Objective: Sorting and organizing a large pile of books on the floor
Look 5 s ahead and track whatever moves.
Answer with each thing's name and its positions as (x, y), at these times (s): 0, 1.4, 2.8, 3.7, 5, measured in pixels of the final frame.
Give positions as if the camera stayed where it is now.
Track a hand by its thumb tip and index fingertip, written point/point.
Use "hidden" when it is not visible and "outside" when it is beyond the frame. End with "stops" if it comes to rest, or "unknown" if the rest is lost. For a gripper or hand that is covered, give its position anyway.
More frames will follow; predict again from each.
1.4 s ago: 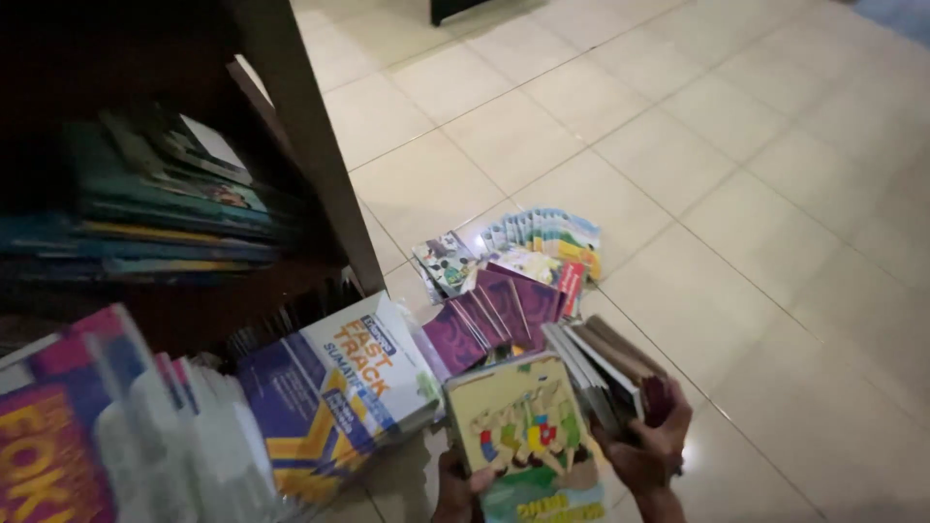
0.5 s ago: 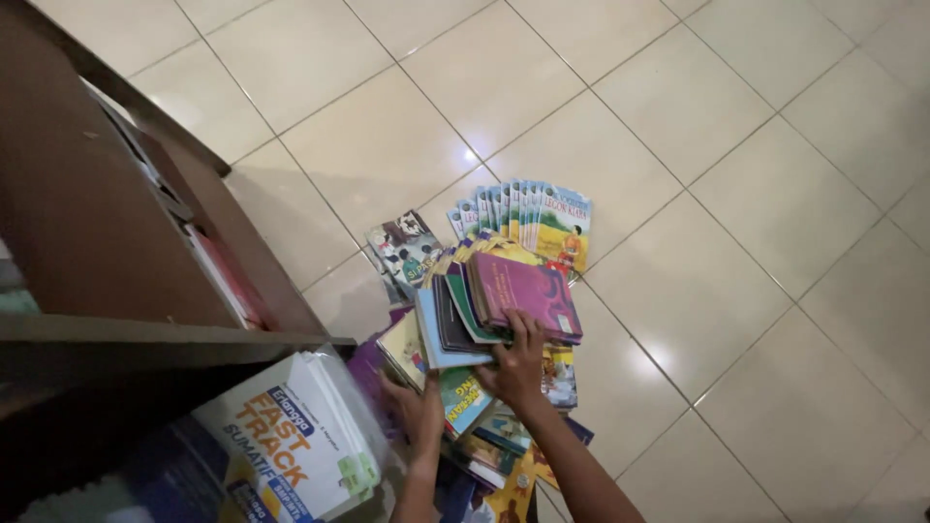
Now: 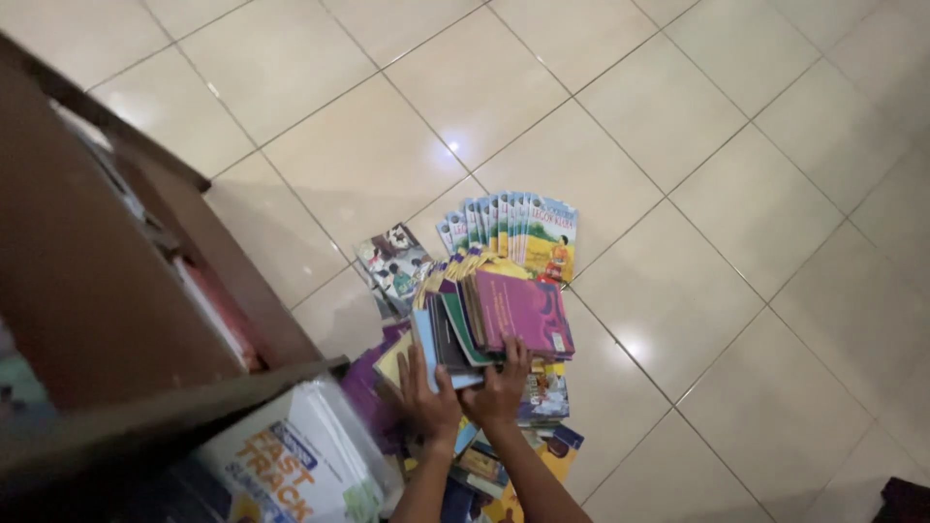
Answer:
stack of books with yellow-green cartoon cover: (407, 375) (433, 368) (387, 431) outside outside
purple book with white label: (523, 314) (531, 279) (488, 289) (168, 242) (442, 279)
green book: (459, 323) (477, 291) (438, 354) (265, 271) (265, 271)
black book with yellow band: (443, 334) (463, 297) (207, 246) stops
left hand: (441, 368)/(421, 346) (467, 347)/(440, 336) (396, 402)/(362, 385) outside unknown
right hand: (464, 368)/(484, 365) (485, 352)/(502, 325) (502, 333)/(485, 327) (174, 308)/(124, 276) (522, 378)/(520, 380)

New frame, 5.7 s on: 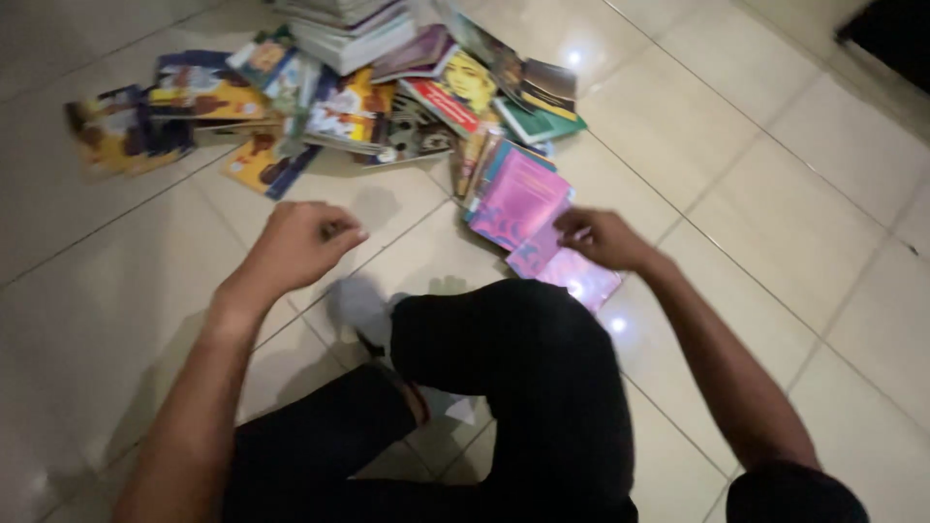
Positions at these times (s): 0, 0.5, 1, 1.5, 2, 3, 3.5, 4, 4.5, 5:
purple book with white label: (581, 279) (581, 279) (558, 321) (558, 268) (561, 270) (525, 260) (555, 249) (543, 260) (551, 237) (601, 249)
purple book: (538, 254) (538, 254) (538, 254) (552, 293) (551, 292) hidden hidden (544, 201) (561, 168) (537, 186)
bright purple book: (519, 199) (519, 199) (519, 199) (519, 199) (519, 199) (519, 199) (519, 199) (519, 199) (527, 189) (487, 172)
left hand: (363, 240)/(358, 236) (521, 276)/(519, 274) (524, 339)/(513, 338) (521, 300)/(515, 281) (528, 301)/(516, 260) (492, 271)/(505, 237) (498, 263)/(501, 238) (499, 272)/(496, 250) (506, 244)/(508, 242) (484, 235)/(486, 228)
right hand: (562, 249)/(557, 232) (598, 230)/(602, 212) (563, 319)/(585, 313) (563, 301)/(592, 291) (557, 293)/(580, 285) (519, 288)/(529, 272) (560, 267)/(572, 260) (552, 266)/(561, 259) (551, 258)/(567, 247) (599, 272)/(608, 271)

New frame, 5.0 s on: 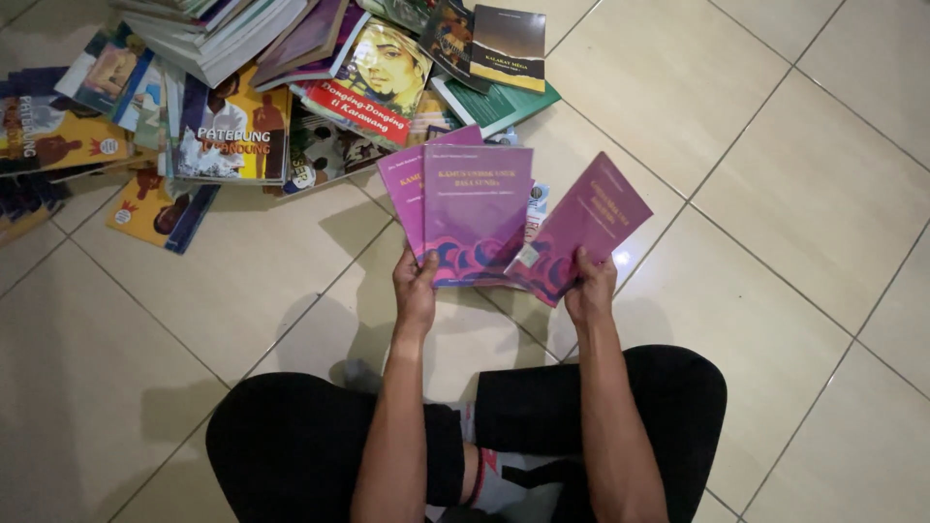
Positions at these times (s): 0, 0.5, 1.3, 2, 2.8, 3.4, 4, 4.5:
purple book with white label: (581, 228) (531, 241) (548, 257) (567, 259) (317, 286) (305, 274) (330, 285) (311, 276)
purple book: (478, 214) (479, 217) (514, 240) (543, 228) hidden hidden hidden hidden
bright purple book: (407, 196) (436, 204) (485, 241) (520, 228) hidden hidden hidden hidden
bright purple book: hidden hidden (459, 215) (484, 226) hidden hidden hidden hidden
left hand: (434, 253)/(433, 245) (451, 258)/(450, 249) (474, 271)/(476, 264) (464, 280)/(451, 263) (315, 288)/(285, 253) (321, 269)/(292, 245) (339, 267)/(317, 246) (315, 284)/(293, 270)
right hand: (583, 248)/(593, 242) (536, 256)/(549, 245) (564, 269)/(574, 255) (580, 272)/(583, 259) (368, 293)/(369, 264) (375, 274)/(377, 250) (380, 281)/(390, 261) (352, 293)/(372, 261)

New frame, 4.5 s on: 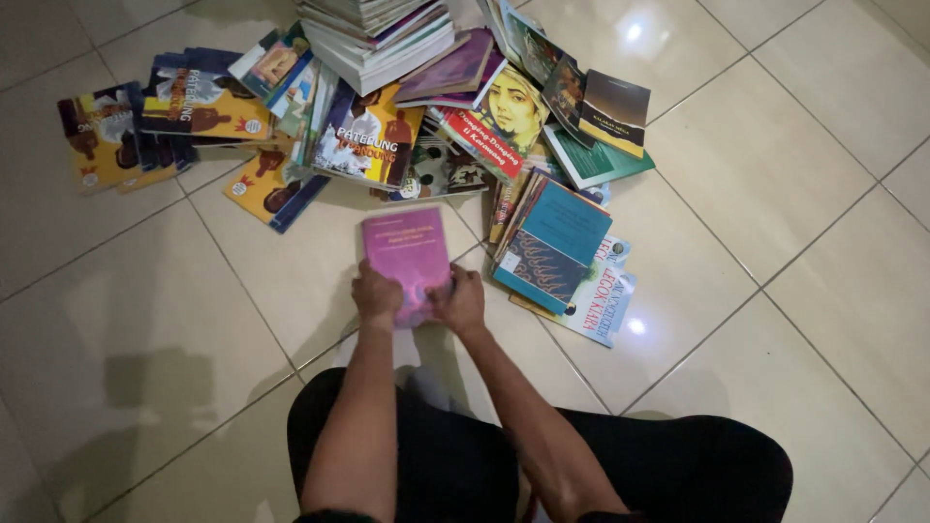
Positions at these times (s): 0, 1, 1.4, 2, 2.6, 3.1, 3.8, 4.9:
teal book with batik band: (552, 245) (558, 237) (615, 244) (684, 269) (701, 279) (753, 265) stops
red and blue book with yellow V: hidden hidden (528, 243) (528, 243) (537, 253) (583, 261) (578, 275) (681, 282)
left hand: (389, 276)/(369, 259) (495, 270)/(491, 255) (491, 270)/(486, 258) (489, 276)/(478, 268) (489, 277)/(483, 266) (522, 288)/(516, 268) (542, 289)/(539, 280) (485, 273)/(481, 249)
right hand: (426, 289)/(448, 264) (553, 292)/(565, 291) (632, 296)/(633, 291) (676, 313)/(691, 314) (686, 320)/(710, 323) (585, 315)/(594, 296) (587, 319)/(592, 290) (662, 314)/(701, 309)

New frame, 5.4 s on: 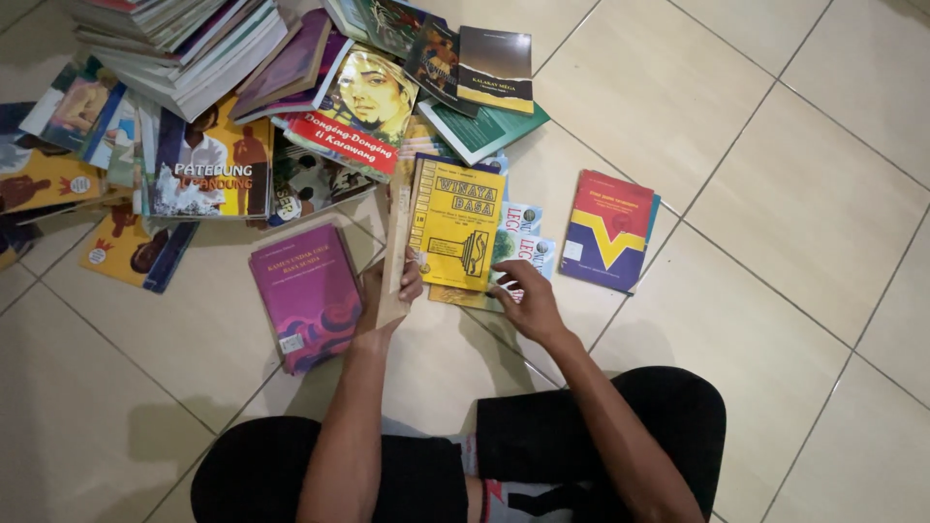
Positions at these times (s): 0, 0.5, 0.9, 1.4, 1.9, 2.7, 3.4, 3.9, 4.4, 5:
dark blue and orange Gapura Basa book: (395, 244) (477, 241) (463, 233) (489, 219) (439, 215) (419, 203) (439, 210) (491, 262) (467, 245) (462, 251)
yellow Winaya Basa book: (458, 225) (458, 225) (437, 219) (387, 203) (428, 341) (443, 380) stops
blue-green Peuting-Peuting illustrated book: hidden hidden hidden hidden hidden hidden hidden (452, 259) (448, 233) (444, 234)
left hand: (389, 266)/(408, 253) (436, 276)/(431, 262) (437, 276)/(422, 258) (355, 242)/(350, 226) (386, 279)/(391, 273) (466, 285)/(459, 277) (502, 291)/(493, 270) (452, 295)/(449, 274) (475, 294)/(470, 277) (463, 287)/(456, 285)
right hand: (492, 289)/(493, 265) (500, 288)/(512, 272) (501, 280)/(515, 270) (526, 277)/(546, 262) (484, 271)/(508, 265) (480, 282)/(506, 262) (517, 287)/(525, 257) (540, 291)/(553, 277) (532, 289)/(548, 268) (526, 291)/(541, 268)

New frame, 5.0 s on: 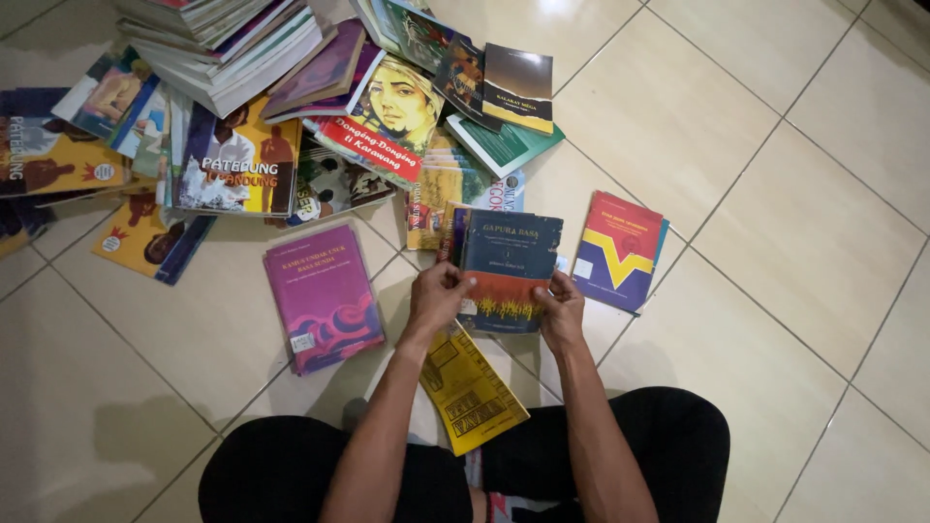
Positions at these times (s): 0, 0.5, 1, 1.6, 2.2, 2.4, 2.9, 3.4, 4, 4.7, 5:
dark blue and orange Gapura Basa book: (509, 272) (515, 283) (509, 273) (621, 220) (623, 240) (633, 261) (633, 261) (633, 261) (633, 261) hidden hidden
yellow Winaya Basa book: (469, 389) (469, 389) (469, 389) (469, 389) (471, 323) (498, 236) (517, 243) (612, 231) (611, 215) stops
blue-green Peuting-Peuting illustrated book: (459, 235) (467, 228) (458, 230) (486, 252) (486, 252) (486, 252) (486, 252) (478, 252) (485, 248) (621, 214) (621, 224)
Legok Kiara picture book: (546, 278) (546, 278) (546, 278) (546, 278) (546, 278) (546, 278) (546, 278) (546, 278) (546, 278) (546, 278) (511, 275)
left hand: (470, 284)/(462, 282) (469, 276)/(464, 259) (462, 276)/(457, 250) (448, 271)/(449, 266) (434, 296)/(436, 282) (444, 255)/(437, 241) (468, 268)/(457, 254) (457, 290)/(450, 259) (460, 281)/(442, 239) (442, 272)/(428, 242) (446, 273)/(438, 258)
right hand: (533, 289)/(548, 265) (530, 280)/(540, 255) (516, 282)/(540, 244) (611, 224)/(650, 207) (627, 246)/(649, 230) (559, 262)/(560, 241) (533, 275)/(536, 255) (620, 262)/(637, 257) (505, 286)/(522, 260) (626, 246)/(658, 237) (547, 271)/(554, 259)

